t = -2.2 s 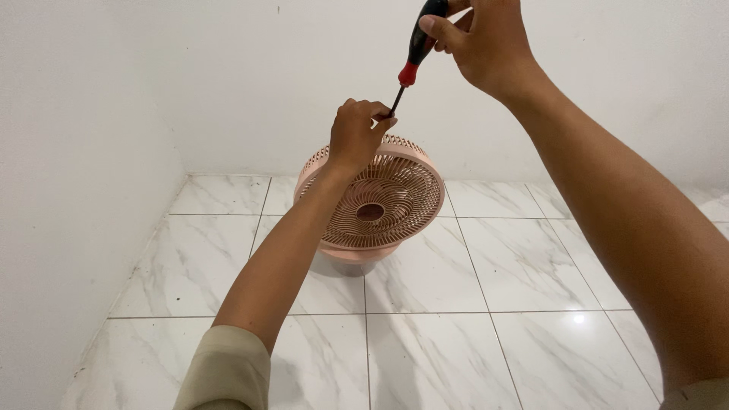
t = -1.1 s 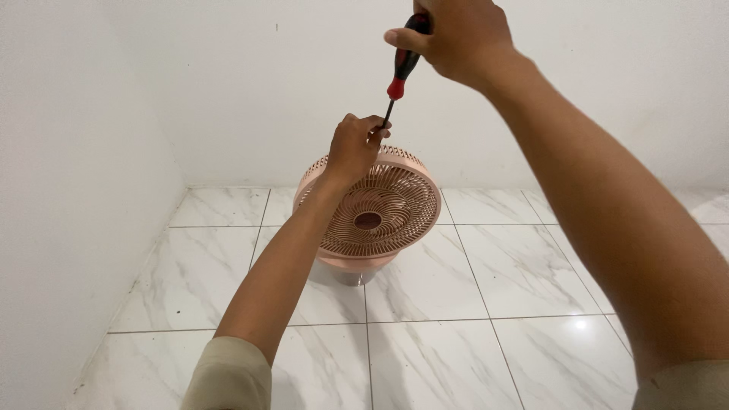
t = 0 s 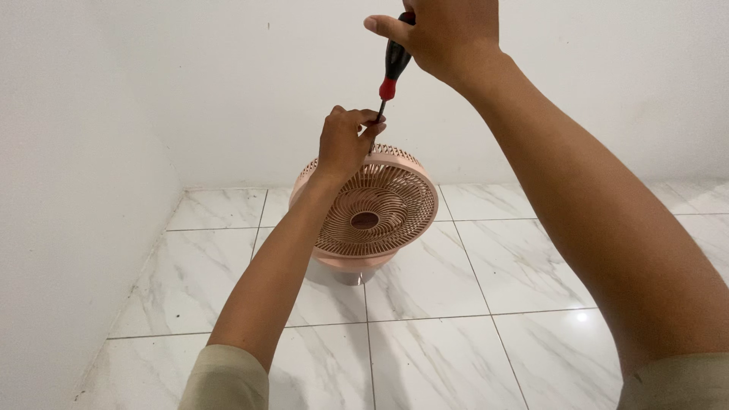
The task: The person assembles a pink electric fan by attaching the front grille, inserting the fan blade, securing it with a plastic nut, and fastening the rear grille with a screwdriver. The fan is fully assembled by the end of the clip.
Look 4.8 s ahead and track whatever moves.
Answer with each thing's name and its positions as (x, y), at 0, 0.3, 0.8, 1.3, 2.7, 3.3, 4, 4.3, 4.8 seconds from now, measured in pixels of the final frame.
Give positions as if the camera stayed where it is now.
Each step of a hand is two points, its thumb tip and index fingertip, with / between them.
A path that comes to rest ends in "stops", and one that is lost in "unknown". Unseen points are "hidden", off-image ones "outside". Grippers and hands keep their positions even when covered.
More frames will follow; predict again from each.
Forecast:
left hand: (383, 126)/(380, 121) (377, 124)/(374, 119) (378, 130)/(373, 131) (373, 130)/(370, 128) stops
right hand: (372, 29)/(419, 41) (383, 22)/(387, 9) (375, 25)/(407, 34) (389, 31)/(400, 24) (378, 37)/(391, 16) (376, 44)/(422, 45) (376, 43)/(423, 51) (392, 52)/(400, 31) (363, 46)/(409, 51)

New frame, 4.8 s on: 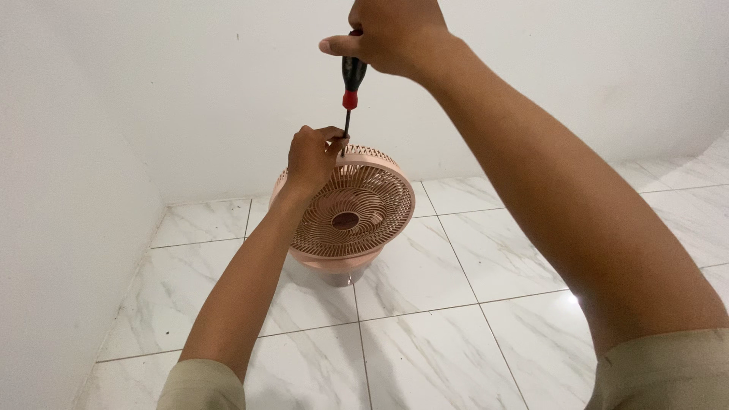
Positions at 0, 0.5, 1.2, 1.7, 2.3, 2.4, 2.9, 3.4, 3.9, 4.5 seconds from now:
red and black screwdriver: (350, 98) (346, 90) (343, 94) (351, 94) (351, 90) (352, 92) (352, 89) (354, 93) (352, 93) (360, 82)
right hand: (326, 52)/(371, 54) (350, 41)/(342, 21) (344, 51)/(341, 25) (333, 45)/(370, 38) (349, 48)/(359, 28) (343, 46)/(361, 34) (349, 40)/(356, 26) (333, 40)/(379, 46) (351, 44)/(371, 31) (347, 22)/(377, 28)

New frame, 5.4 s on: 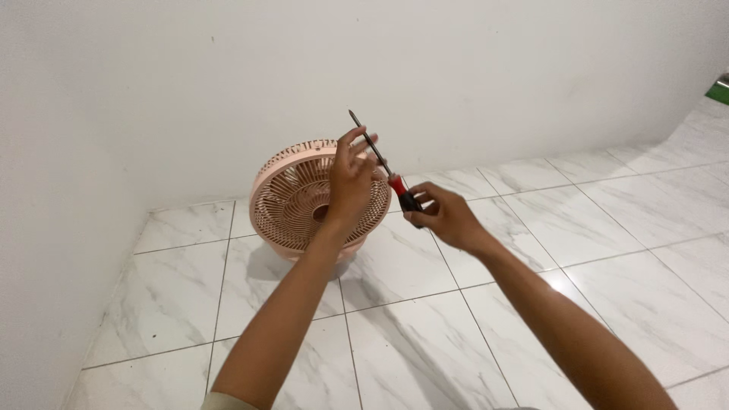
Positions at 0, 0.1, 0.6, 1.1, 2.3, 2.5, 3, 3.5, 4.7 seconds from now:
red and black screwdriver: (396, 183) (408, 198) (444, 257) (435, 307) (432, 314) (433, 311) (433, 319) (433, 332) (433, 332)
left hand: (372, 156)/(366, 130) (387, 176)/(374, 149) (432, 259)/(435, 253) (427, 306)/(433, 310) (435, 323)/(428, 320) (429, 321)/(423, 313) (408, 296)/(396, 270) (346, 260)/(330, 226) (296, 223)/(262, 189)
right hand: (407, 215)/(409, 198) (415, 229)/(419, 211) (441, 284)/(444, 274) (435, 326)/(437, 325) (434, 333)/(440, 329) (435, 332)/(444, 323) (424, 301)/(432, 274) (385, 268)/(397, 229) (349, 221)/(361, 173)

